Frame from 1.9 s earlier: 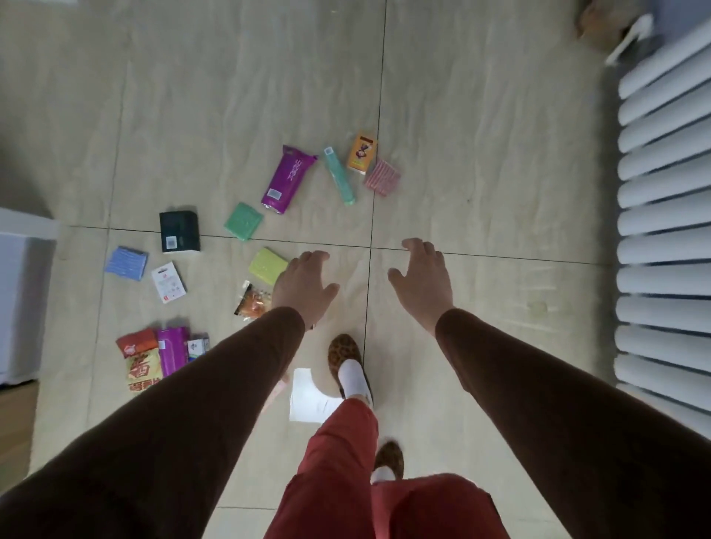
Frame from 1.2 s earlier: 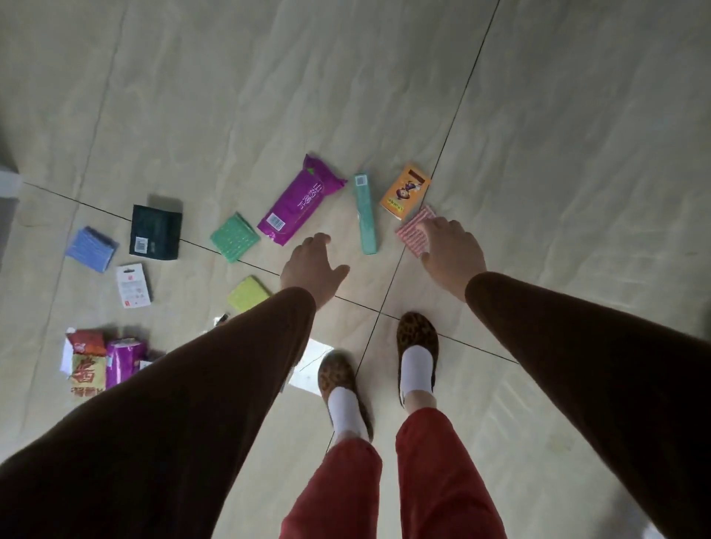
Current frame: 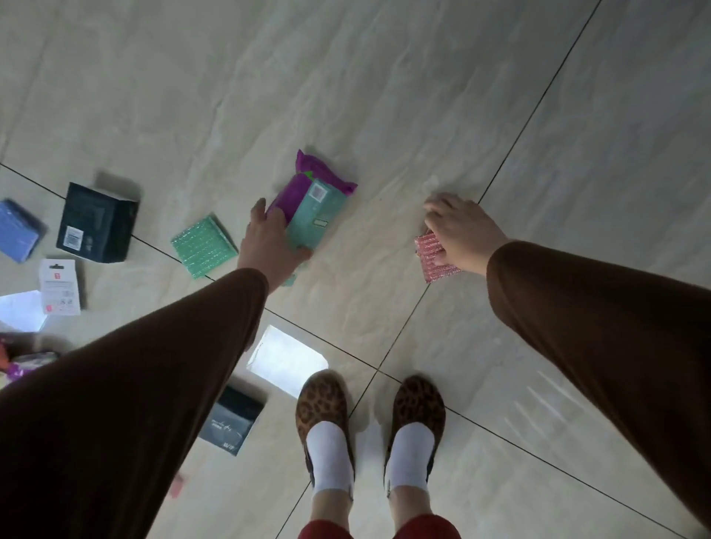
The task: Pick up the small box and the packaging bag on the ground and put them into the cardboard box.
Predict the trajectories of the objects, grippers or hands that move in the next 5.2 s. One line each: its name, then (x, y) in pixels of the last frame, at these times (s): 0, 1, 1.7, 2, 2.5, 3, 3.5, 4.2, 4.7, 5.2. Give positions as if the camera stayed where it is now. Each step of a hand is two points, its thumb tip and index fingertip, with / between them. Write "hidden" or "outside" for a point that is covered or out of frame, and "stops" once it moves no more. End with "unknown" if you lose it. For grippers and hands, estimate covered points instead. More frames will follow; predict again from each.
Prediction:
purple wipes pack: (298, 194) (323, 225) (137, 356) (135, 365) (72, 451) outside outside outside outside outside
long teal box: (312, 220) (339, 254) (184, 369) (184, 368) (145, 433) outside outside outside outside outside
small orange box: (442, 203) (425, 319) (263, 368) (254, 355) (236, 397) outside outside outside outside outside
pink striped cloth: (434, 256) (398, 282) (233, 349) (223, 334) (189, 379) outside outside outside outside outside
yellow cloth: (213, 323) (213, 323) (213, 323) (208, 312) (146, 362) outside outside outside outside outside
left hand: (311, 255)/(286, 229) (325, 290)/(292, 232) (168, 424)/(84, 398) (162, 420)/(93, 407) (82, 530)/(2, 530) outside outside outside outside outside
right hand: (439, 262)/(437, 223) (388, 283)/(414, 271) (178, 377)/(214, 358) (165, 357)/(208, 336) (106, 435)/(119, 360) outside outside outside outside outside

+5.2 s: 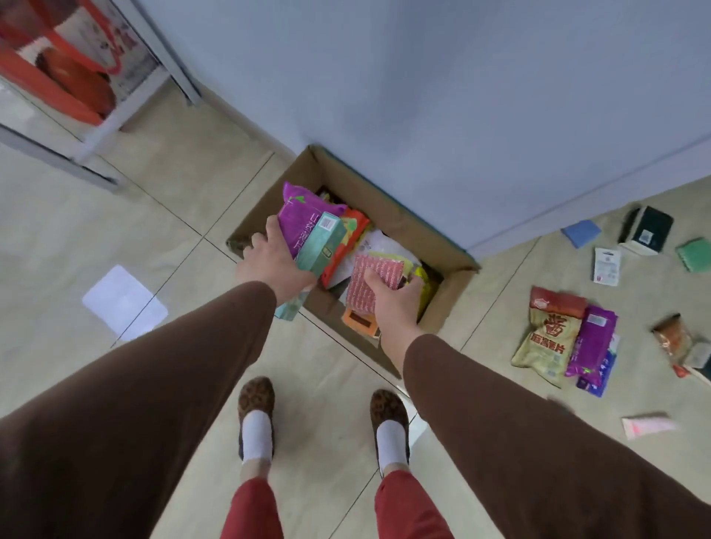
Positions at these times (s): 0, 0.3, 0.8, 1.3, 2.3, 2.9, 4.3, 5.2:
long teal box: (317, 251) (335, 241) stops
small orange box: (360, 321) (336, 283) stops
pink striped cloth: (373, 282) (351, 265) (347, 258) stops
yellow cloth: (396, 262) (376, 258) (368, 268) stops
green cloth: (695, 255) (695, 255) (695, 255) (695, 255) (695, 255) (695, 255) (682, 263) (598, 273)
dark green tissue pack: (647, 230) (647, 230) (647, 230) (647, 230) (647, 230) (647, 230) (650, 230) (592, 227)
left hand: (314, 283)/(278, 220) (324, 254)/(291, 191) (326, 305)/(336, 276) (505, 460)/(520, 423) outside outside (662, 241)/(634, 220) (622, 223)/(571, 228)
right hand: (369, 273)/(399, 274) (353, 256)/(401, 262) (382, 340)/(408, 326) (562, 532)/(589, 514) outside outside (706, 265)/(693, 245) (608, 268)/(609, 263)

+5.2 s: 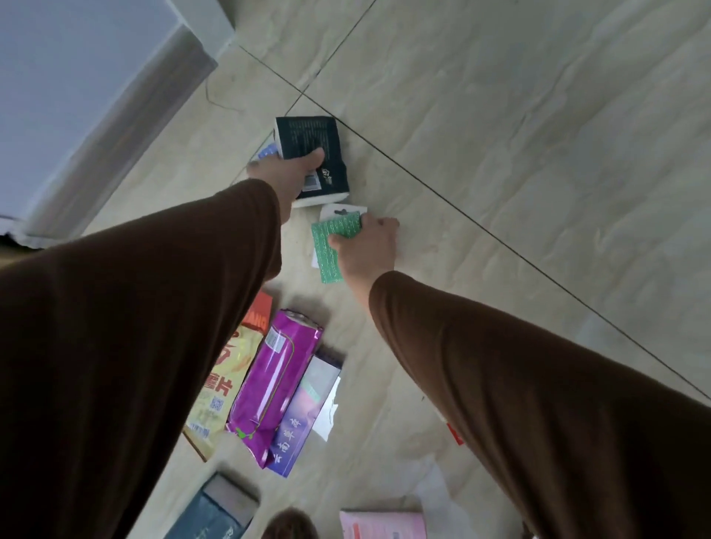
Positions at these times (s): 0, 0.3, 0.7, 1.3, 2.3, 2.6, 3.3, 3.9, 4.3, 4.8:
green cloth: (334, 247) (354, 268) (517, 363) (504, 430) (489, 521) outside outside outside outside outside
blue cloth: (267, 152) (279, 159) (331, 274) (452, 345) (300, 432) outside outside outside outside outside
white carded package: (343, 212) (356, 234) (545, 333) (500, 413) outside outside hidden hidden hidden outside
dark green tissue pack: (311, 159) (318, 175) (374, 310) (443, 400) outside outside hidden hidden outside outside
dark green tissue pack: (515, 439) (515, 439) (515, 439) (518, 396) outside outside outside outside outside outside
small clear snack packet: (453, 431) (453, 431) (453, 431) (479, 369) (359, 442) outside outside outside outside outside
left hand: (327, 143)/(296, 164) (327, 179)/(279, 159) (389, 328)/(352, 292) (450, 424)/(467, 349) outside outside unknown
right hand: (330, 235)/(353, 228) (350, 265)/(368, 251) (511, 363)/(516, 347) (503, 468)/(506, 435) outside outside unknown

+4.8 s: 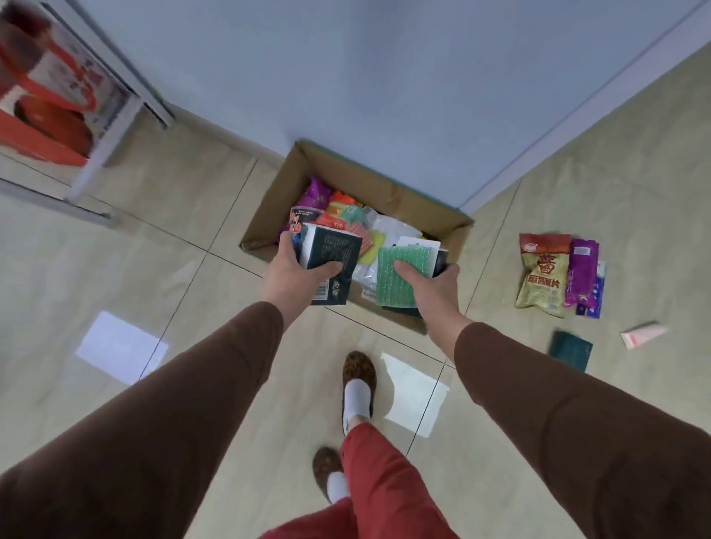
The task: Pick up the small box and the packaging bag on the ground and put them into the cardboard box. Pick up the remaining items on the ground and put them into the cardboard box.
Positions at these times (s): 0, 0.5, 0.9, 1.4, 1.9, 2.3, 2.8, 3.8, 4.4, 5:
green cloth: (401, 276) (388, 261) (398, 277) stops
blue cloth: (298, 240) (360, 262) stops
dark green tissue pack: (438, 267) (397, 256) (416, 260) stops
dark green tissue pack: (570, 350) (570, 350) (570, 350) (570, 350) (570, 350) (570, 350) (570, 350) (578, 357) (556, 278) (546, 279)
small clear snack packet: (315, 219) (351, 236) (364, 233) stops
pink tube: (643, 335) (643, 335) (643, 335) (643, 335) (643, 335) (643, 335) (643, 335) (633, 339) (595, 278) (595, 279)
yellow and red chips bag: (543, 272) (543, 272) (543, 272) (543, 272) (543, 272) (543, 272) (543, 272) (543, 272) (548, 258) (535, 257)
left hand: (340, 264)/(309, 243) (346, 244)/(321, 203) (349, 267)/(349, 226) (480, 363)/(494, 323) (671, 500)/(686, 456) outside (686, 388)/(673, 357) (593, 365)/(569, 353) (576, 278)/(546, 273) (560, 280)/(535, 273)
right hand: (393, 259)/(428, 264) (391, 253)/(428, 257) (412, 302)/(438, 292) (537, 416)/(559, 398) outside outside outside (644, 345)/(646, 339) (592, 291)/(597, 288) (587, 286)/(592, 286)

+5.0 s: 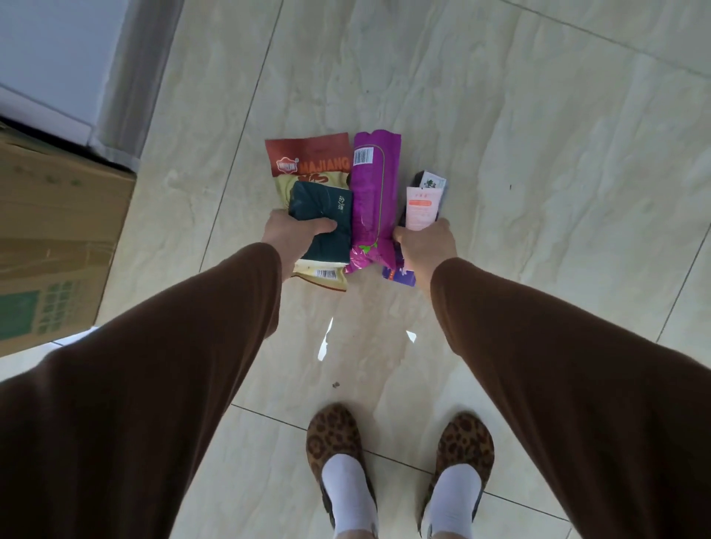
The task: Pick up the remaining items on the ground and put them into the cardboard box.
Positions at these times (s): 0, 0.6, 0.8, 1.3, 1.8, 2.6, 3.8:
dark green tissue pack: (321, 222) (291, 233) (293, 235) (267, 295) hidden hidden hidden
pink tube: (421, 211) (381, 207) (363, 215) (396, 265) hidden hidden hidden
yellow and red chips bag: (310, 181) (267, 185) (272, 188) (234, 239) hidden hidden hidden
purple wipes pack: (374, 199) (386, 152) (382, 171) (401, 203) hidden hidden hidden
blue toothpaste box: (413, 230) (350, 213) (339, 218) (365, 281) hidden hidden hidden
left hand: (335, 223)/(302, 213) (303, 229)/(272, 214) (307, 232)/(277, 217) (281, 293)/(243, 273) unknown
right hand: (389, 229)/(417, 226) (336, 216)/(367, 209) (323, 226)/(355, 214) (355, 302)/(368, 282) unknown

